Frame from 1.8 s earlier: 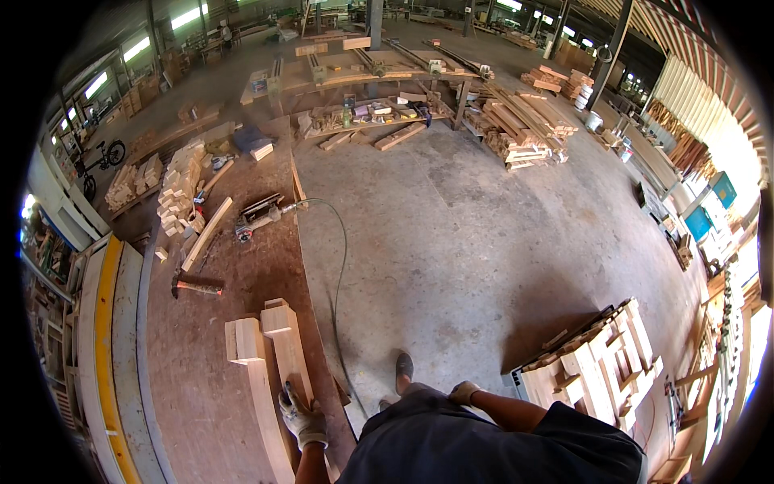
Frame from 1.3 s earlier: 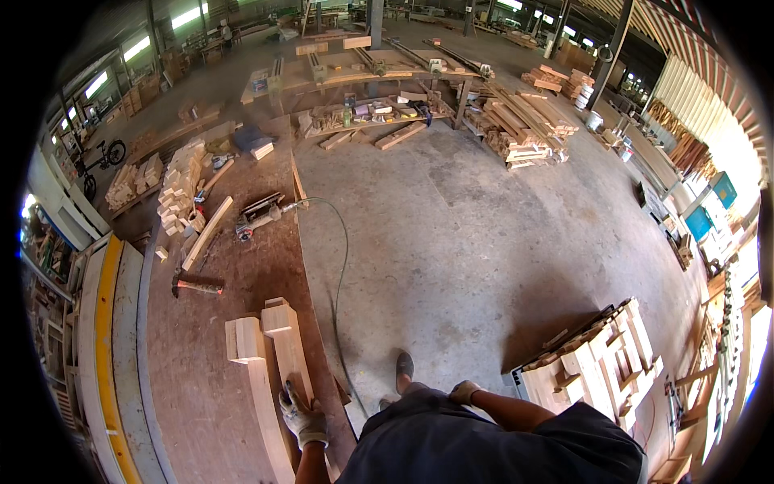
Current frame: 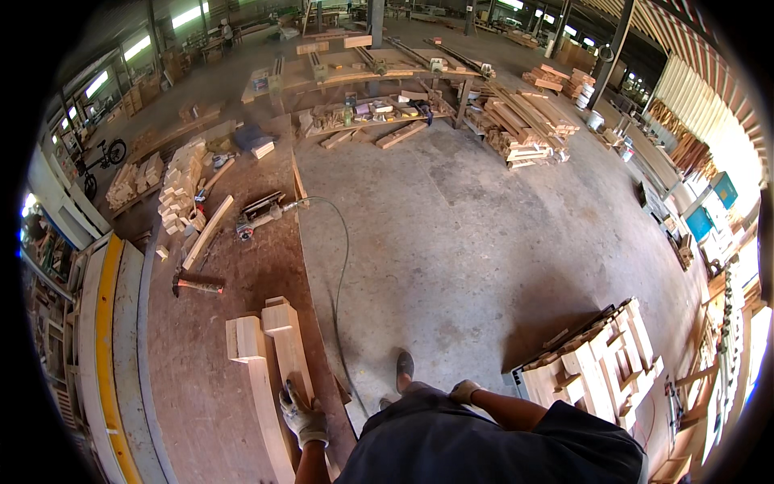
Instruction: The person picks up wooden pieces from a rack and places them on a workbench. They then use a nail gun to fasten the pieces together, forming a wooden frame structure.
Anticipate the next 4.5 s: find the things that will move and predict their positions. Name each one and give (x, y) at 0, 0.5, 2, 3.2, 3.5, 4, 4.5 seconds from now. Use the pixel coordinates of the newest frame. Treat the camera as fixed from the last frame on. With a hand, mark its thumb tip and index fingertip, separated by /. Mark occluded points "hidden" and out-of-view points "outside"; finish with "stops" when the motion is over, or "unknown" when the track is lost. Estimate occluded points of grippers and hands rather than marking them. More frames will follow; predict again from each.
left hand: (314, 403)/(285, 381) (314, 402)/(285, 381) (316, 401)/(287, 380) (324, 397)/(289, 390) (324, 394)/(289, 391) (317, 390)/(282, 385) (270, 463)/(256, 464)
right hand: (448, 398)/(451, 396) (447, 398)/(451, 397) (449, 398)/(452, 396) (367, 327)/(372, 329) (335, 325)/(339, 321) (334, 343)/(323, 336) (363, 380)/(332, 360)

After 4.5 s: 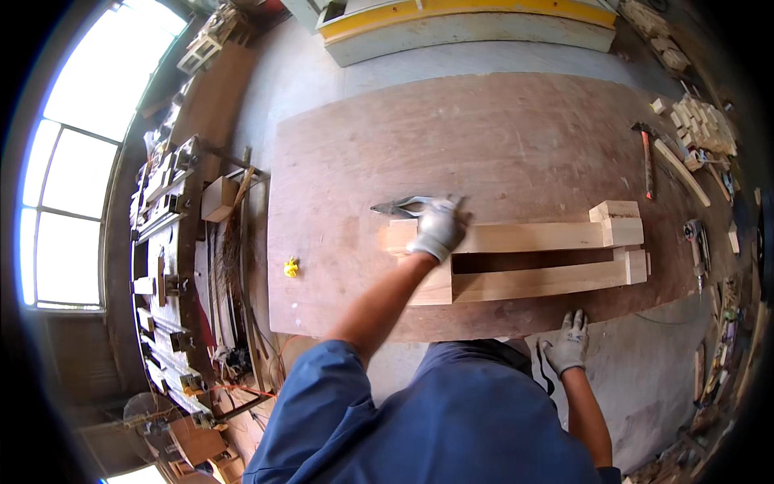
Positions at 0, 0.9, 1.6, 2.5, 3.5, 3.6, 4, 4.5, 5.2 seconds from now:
curved wooden leg with block ends: (538, 282) (538, 282) (538, 282) (538, 282) (569, 274) (568, 272) (562, 286) stops
curved wooden leg with block ends: (522, 237) (522, 237) (522, 237) (551, 222) (547, 200) stops
black-handled pliers: (403, 207) (462, 169) (529, 382) (471, 421) (489, 399) (489, 400) (487, 407) (492, 397) (489, 400)
left hand: (475, 219)/(472, 199) (449, 166)/(459, 156) (535, 391)/(540, 397) (516, 234)/(530, 196) (531, 280)/(552, 238) (530, 277)/(551, 236) (520, 287)/(544, 252) stops
right hand: (546, 342)/(572, 314) (529, 320)/(548, 298) (512, 386)/(508, 376) (470, 415)/(461, 419) (483, 399)/(477, 404) (482, 399)/(476, 403) (478, 404)/(471, 407) (489, 393)/(477, 402) (483, 397)/(474, 404)

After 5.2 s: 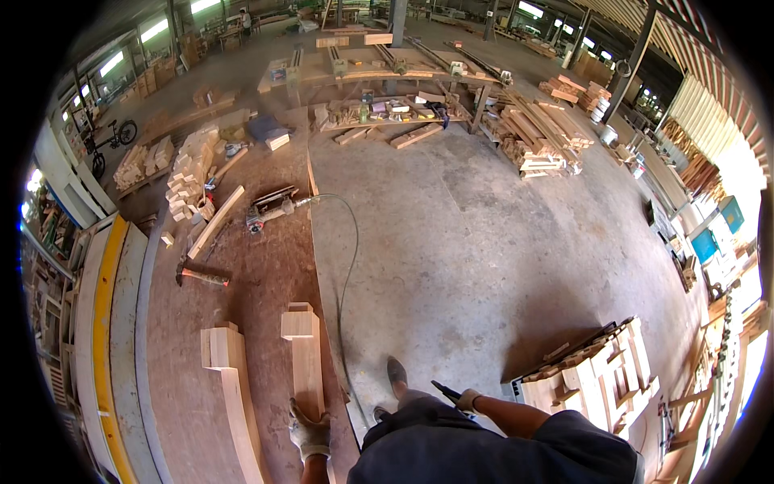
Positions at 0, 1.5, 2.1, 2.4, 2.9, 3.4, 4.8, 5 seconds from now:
curved wooden leg with block ends: (308, 391) (308, 401) (313, 420) (319, 419) (319, 419) (317, 406) (271, 402) (272, 402)
curved wooden leg with block ends: (237, 402) (237, 402) (237, 402) (237, 402) (257, 404) (214, 342) stops
black-handled pliers: (452, 396) (401, 336) (390, 362) (405, 364) (423, 365) (420, 362) (403, 367) (395, 367)
left hand: (325, 417)/(289, 400) (328, 413)/(296, 398) (336, 410)/(298, 398) (288, 425)/(250, 418) (260, 431)/(243, 418) (326, 389)/(294, 372) (314, 392)/(292, 367) (314, 396)/(292, 370)
right hand: (449, 403)/(461, 406) (405, 363)/(403, 357) (398, 375)/(397, 379) (410, 377)/(411, 382) (427, 381)/(430, 382) (425, 374)/(426, 376) (413, 382)/(418, 383) (407, 381)/(414, 381)

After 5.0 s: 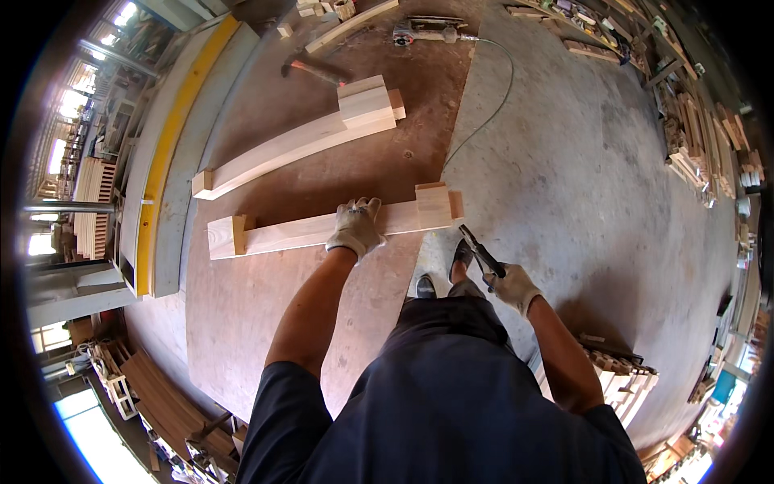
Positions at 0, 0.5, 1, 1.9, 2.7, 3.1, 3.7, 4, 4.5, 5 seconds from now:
curved wooden leg with block ends: (336, 227) (331, 223) (328, 210) (329, 209) (327, 209) (325, 209) (327, 209) (328, 210) (324, 211) (332, 253)
black-handled pliers: (483, 254) (489, 255) (490, 221) (487, 228) (495, 228) (493, 224) (495, 227) (489, 249) (488, 260) (509, 276)
left hand: (384, 240)/(376, 202) (380, 230)/(374, 202) (393, 209)/(371, 187) (395, 204)/(372, 192) (398, 202)/(372, 190) (398, 203)/(373, 189) (398, 205)/(372, 192) (394, 206)/(371, 194) (365, 232)/(354, 183) (372, 274)/(365, 240)
right hand: (485, 276)/(490, 280) (496, 279)/(499, 274) (506, 240)/(512, 234) (488, 245)/(491, 250) (515, 244)/(522, 240) (521, 234)/(525, 231) (504, 239)/(518, 233) (486, 268)/(486, 271) (487, 274)/(489, 278) (502, 291)/(504, 301)

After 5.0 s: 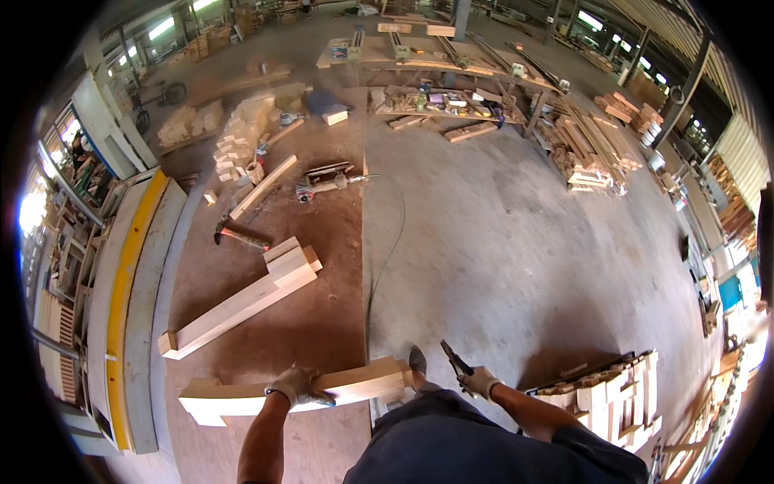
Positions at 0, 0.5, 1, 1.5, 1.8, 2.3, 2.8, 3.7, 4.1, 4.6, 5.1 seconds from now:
curved wooden leg with block ends: (296, 393) (299, 382) (287, 371) stops
black-handled pliers: (457, 363) (450, 366) (454, 360) (435, 347) (438, 348) (431, 340) (428, 337) (425, 337) (429, 332) (427, 336) (425, 339)
left hand: (336, 402)/(321, 377) (346, 396)/(327, 363) (335, 369)/(314, 349) (337, 374)/(322, 347) stops
right hand: (456, 378)/(463, 385) (449, 380)/(457, 386) (453, 373)/(457, 378) (446, 361)/(452, 353) (450, 357)/(455, 349) (449, 343)/(456, 336) (451, 338)/(455, 331) (448, 338)/(455, 334) (451, 331)/(457, 328) (452, 335)/(457, 331) (442, 346)/(454, 340)

